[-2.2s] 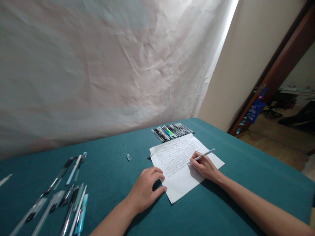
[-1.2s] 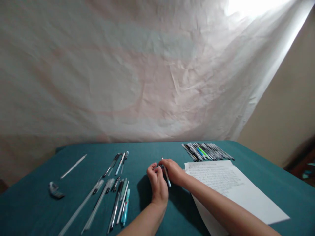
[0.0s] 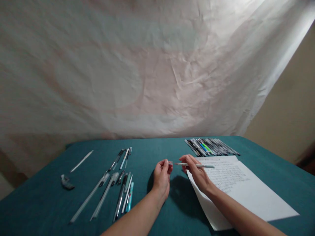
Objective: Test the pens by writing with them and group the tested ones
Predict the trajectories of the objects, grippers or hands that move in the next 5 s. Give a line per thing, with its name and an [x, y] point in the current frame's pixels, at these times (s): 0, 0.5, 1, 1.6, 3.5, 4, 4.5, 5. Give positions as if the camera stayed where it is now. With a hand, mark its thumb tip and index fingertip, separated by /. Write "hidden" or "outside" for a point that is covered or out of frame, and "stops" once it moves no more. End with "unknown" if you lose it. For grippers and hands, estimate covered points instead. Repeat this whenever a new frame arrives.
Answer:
white pen: [196, 165] [195, 167] [194, 165] [184, 164] hidden hidden hidden hidden
turquoise pen body with clip: [129, 197] [129, 197] [129, 197] [129, 197] [130, 211] [148, 200] [168, 195] [186, 190]
white pen refill: [127, 193] [127, 193] [127, 193] [127, 193] [127, 209] [145, 193] [160, 181] [171, 171]
pale green pen barrel: [127, 183] [127, 183] [127, 183] [127, 183] hidden [133, 178] [136, 175] [136, 175]
right hand: [188, 157]/[180, 161] [184, 159]/[182, 165] [183, 159]/[183, 168] [195, 164]/[195, 167] [121, 205]/[123, 198] [140, 188]/[137, 189] [168, 177]/[162, 173] [177, 178]/[174, 176]

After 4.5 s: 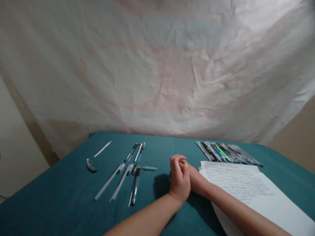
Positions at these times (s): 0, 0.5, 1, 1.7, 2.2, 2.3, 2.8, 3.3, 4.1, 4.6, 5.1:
turquoise pen body with clip: [179, 192] [198, 191] [191, 168] [195, 166] [185, 161] [190, 165] [199, 173] [195, 165] stops
white pen refill: [172, 177] [183, 170] [193, 156] [203, 150] [184, 152] [188, 155] [199, 161] [198, 156] [198, 157] [197, 160] hidden
pale green pen barrel: [149, 168] [149, 168] [149, 168] [149, 168] [149, 168] [149, 168] [158, 164] [214, 137] [207, 145] [202, 153] [201, 154]
left hand: [185, 165]/[185, 160] [176, 158]/[173, 156] [200, 169]/[195, 161] [200, 169]/[198, 164] [187, 165]/[188, 163] [190, 170]/[192, 169] [199, 180]/[202, 176] [197, 168]/[197, 166] stops
right hand: [181, 175]/[175, 170] [190, 177]/[187, 175] [192, 160]/[191, 160] [204, 148]/[205, 150] [177, 159]/[177, 162] [165, 164]/[165, 164] [160, 166]/[158, 166] [215, 139]/[212, 140] [208, 148]/[206, 149] [202, 154]/[202, 155] [208, 147]/[199, 144]

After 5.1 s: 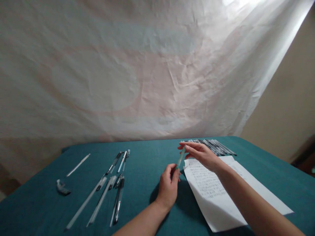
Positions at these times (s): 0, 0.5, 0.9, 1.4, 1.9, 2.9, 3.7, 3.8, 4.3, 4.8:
turquoise pen body with clip: [177, 168] [177, 168] [177, 168] [176, 168] [177, 168] [175, 169] [169, 167] [170, 167] [170, 169] [189, 178]
pale green pen barrel: [182, 155] [182, 157] [182, 157] [181, 156] [181, 157] [179, 158] [162, 155] [163, 155] [164, 152] [183, 153]
left hand: [179, 170]/[180, 168] [179, 170]/[180, 168] [179, 170]/[180, 168] [179, 170]/[179, 169] [180, 170]/[179, 171] [179, 170]/[178, 172] [167, 162]/[171, 164] [169, 162]/[173, 163] [170, 163]/[173, 163] [187, 172]/[191, 171]
right hand: [186, 148]/[179, 145] [187, 148]/[182, 149] [186, 148]/[183, 150] [186, 149]/[180, 149] [186, 149]/[180, 150] [182, 149]/[177, 149] [177, 181]/[169, 166] [176, 180]/[168, 165] [174, 178]/[165, 164] [186, 158]/[178, 154]

